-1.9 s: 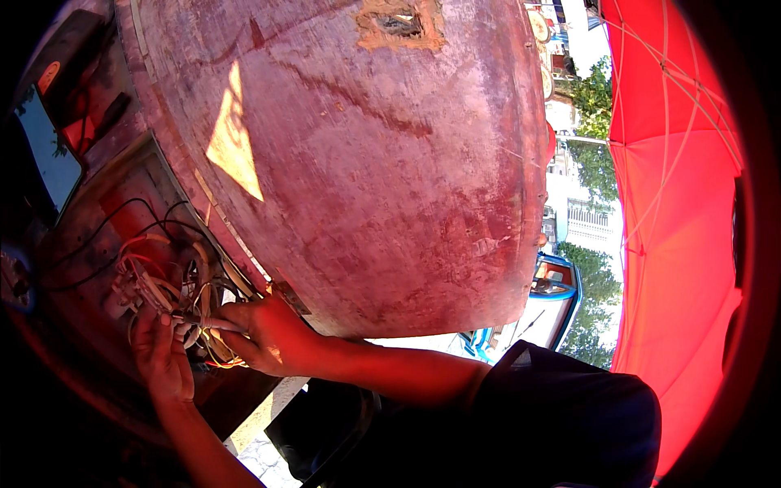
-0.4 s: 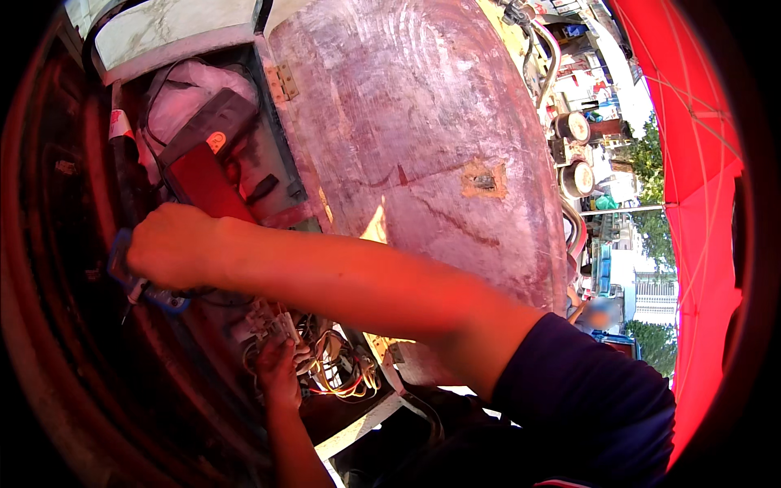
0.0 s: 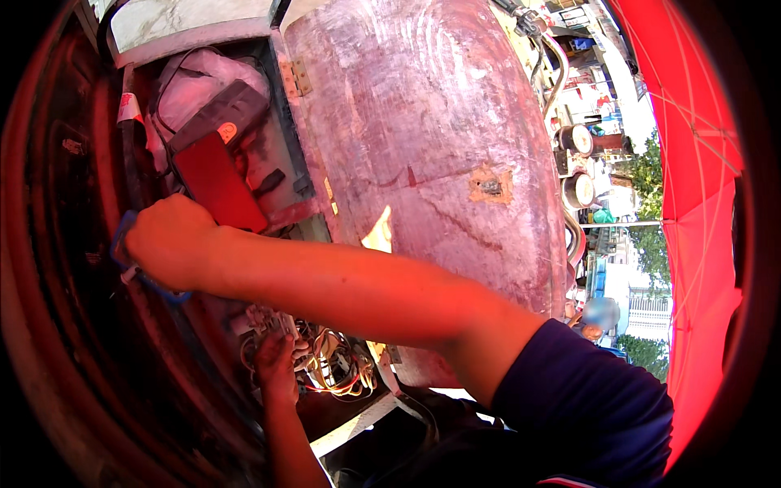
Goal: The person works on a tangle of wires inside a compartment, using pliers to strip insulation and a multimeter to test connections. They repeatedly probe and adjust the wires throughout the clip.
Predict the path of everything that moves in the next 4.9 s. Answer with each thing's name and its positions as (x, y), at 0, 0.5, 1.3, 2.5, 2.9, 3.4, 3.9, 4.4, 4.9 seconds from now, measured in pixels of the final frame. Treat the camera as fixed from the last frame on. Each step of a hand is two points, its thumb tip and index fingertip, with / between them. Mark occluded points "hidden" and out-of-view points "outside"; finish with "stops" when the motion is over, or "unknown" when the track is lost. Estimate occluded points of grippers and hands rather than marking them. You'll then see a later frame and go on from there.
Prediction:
pair of multimeter test probes: (131, 272) (127, 245) (144, 206) (332, 343) (324, 355) (324, 354) (317, 355) (321, 355) (329, 338)
tangle of wires with connectors: (303, 345) (298, 340) (299, 340) (296, 335) (291, 328) (290, 329) (287, 328) (288, 328) (290, 333)
right hand: (162, 264)/(154, 262) (163, 259)/(163, 241) (157, 235)/(176, 226) (348, 352)/(336, 338) (339, 367)/(338, 360) (338, 365)/(328, 354) (331, 369)/(327, 352) (334, 367)/(329, 354) (340, 338)/(341, 315)

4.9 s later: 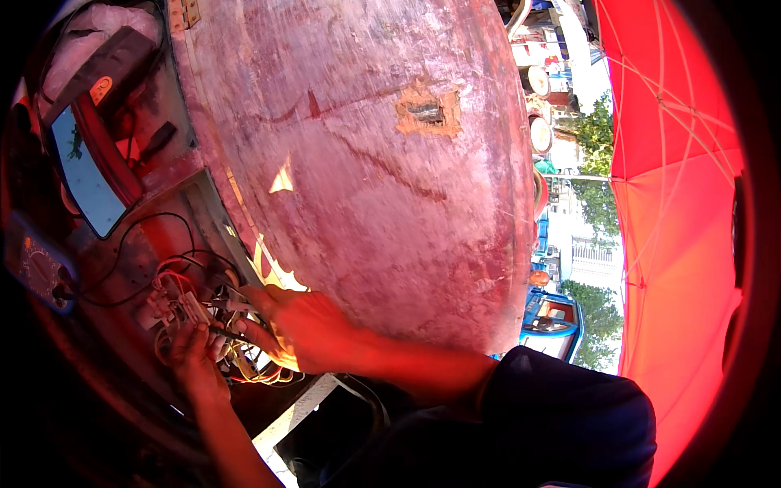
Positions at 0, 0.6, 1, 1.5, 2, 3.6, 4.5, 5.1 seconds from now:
pair of multimeter test probes: (242, 322) (225, 316) (221, 313) (222, 307) (222, 301) (220, 295) (230, 316) (228, 303)
right hand: (254, 321)/(252, 291) (245, 322)/(227, 294) (243, 317)/(224, 292) (240, 314)/(224, 290) (245, 309)/(222, 288) (240, 311)/(227, 289) (242, 336)/(242, 308) (225, 317)/(225, 315)

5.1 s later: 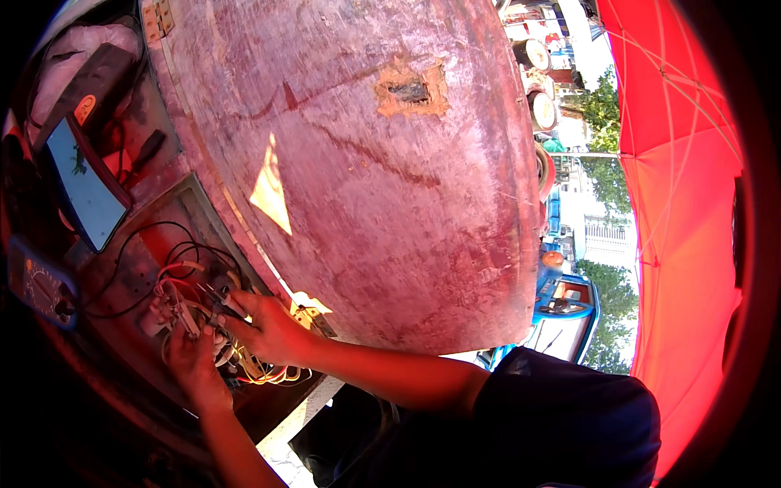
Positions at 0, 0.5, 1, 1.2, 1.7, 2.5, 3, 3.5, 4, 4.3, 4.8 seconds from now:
pair of multimeter test probes: (227, 306) (199, 299) (203, 296) (234, 246) (479, 10) (195, 276) (188, 260) (161, 237) (153, 244) stops
tangle of wires with connectors: (201, 320) (198, 324) (190, 320) (205, 329) (217, 327) stops
left hand: (198, 328)/(193, 313) (195, 330)/(199, 321) (191, 334)/(189, 325) (198, 336)/(189, 324) (176, 400)/(159, 377) (328, 476)/(314, 475) (322, 475)/(312, 472) (330, 487)/(319, 481) stops
right hand: (224, 321)/(225, 318) (190, 318)/(198, 326) (191, 309)/(199, 311) (206, 252)/(211, 262) outside (208, 302)/(213, 286) (192, 287)/(190, 274) (184, 254)/(187, 247) (183, 260)/(178, 241) (182, 258)/(174, 242) (182, 252)/(176, 240)

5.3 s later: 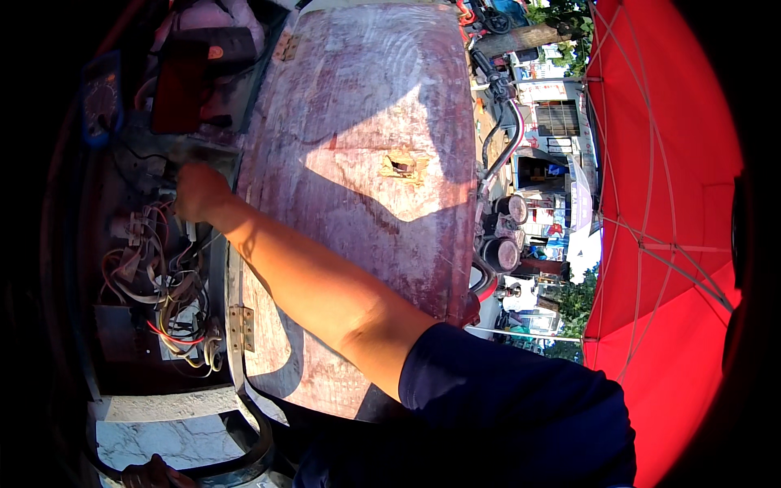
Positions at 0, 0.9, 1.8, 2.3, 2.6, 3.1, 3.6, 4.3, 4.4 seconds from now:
pair of multimeter test probes: (170, 179) (169, 180) (169, 178) (166, 180) (163, 181) (181, 79) (525, 106) (483, 211) (477, 208)
left hand: (163, 469)/(158, 458) (163, 470)/(159, 464) (161, 467)/(156, 459) (161, 468)/(155, 464) (162, 466)/(155, 459) (153, 457)/(144, 447) (151, 423)/(154, 421) (136, 314)/(132, 321) (142, 337)/(138, 340)
right hand: (183, 204)/(187, 195) (185, 200)/(188, 190) (183, 198)/(185, 189) (181, 201)/(183, 189) (182, 203)/(184, 193) (176, 110)/(200, 110) (522, 89)/(466, 72) (469, 217)/(436, 208) (468, 214)/(436, 207)

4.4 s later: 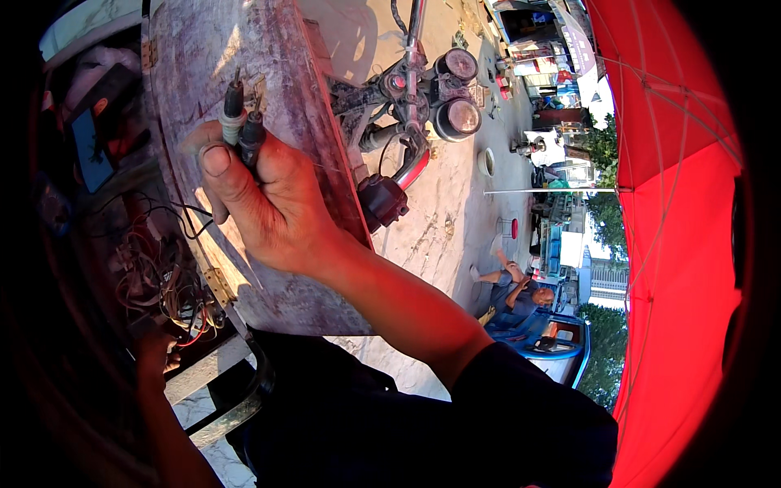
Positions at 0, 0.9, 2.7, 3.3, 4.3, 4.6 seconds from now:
pair of multimeter test probes: (242, 132) (284, 37) (251, 119) (178, 284) (196, 295) (180, 313)
left hand: (167, 331)/(168, 334) (124, 363)/(123, 362) (104, 293)/(100, 282) (209, 352)/(194, 328) (186, 340)/(189, 336) (187, 348)/(185, 332)
right hand: (202, 162)/(200, 160) (242, 32)/(234, 48) (196, 153)/(214, 169) (180, 309)/(181, 297) (208, 304)/(205, 298) (196, 321)/(191, 317)

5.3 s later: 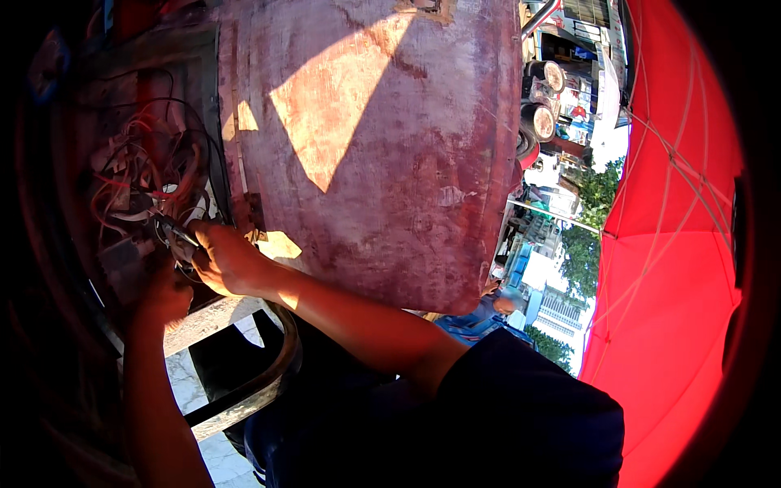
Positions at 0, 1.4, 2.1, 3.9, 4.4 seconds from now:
pair of multimeter test probes: (181, 235) (205, 235) (214, 230) (206, 245) (291, 229)
left hand: (177, 286)/(174, 248) (183, 274)/(178, 252) (183, 272)/(182, 242) (175, 285)/(179, 272) (172, 266)/(171, 242)
right hand: (192, 254)/(192, 254) (215, 249)/(209, 238) (227, 245)/(213, 233) (208, 255)/(210, 244) (264, 241)/(259, 223)

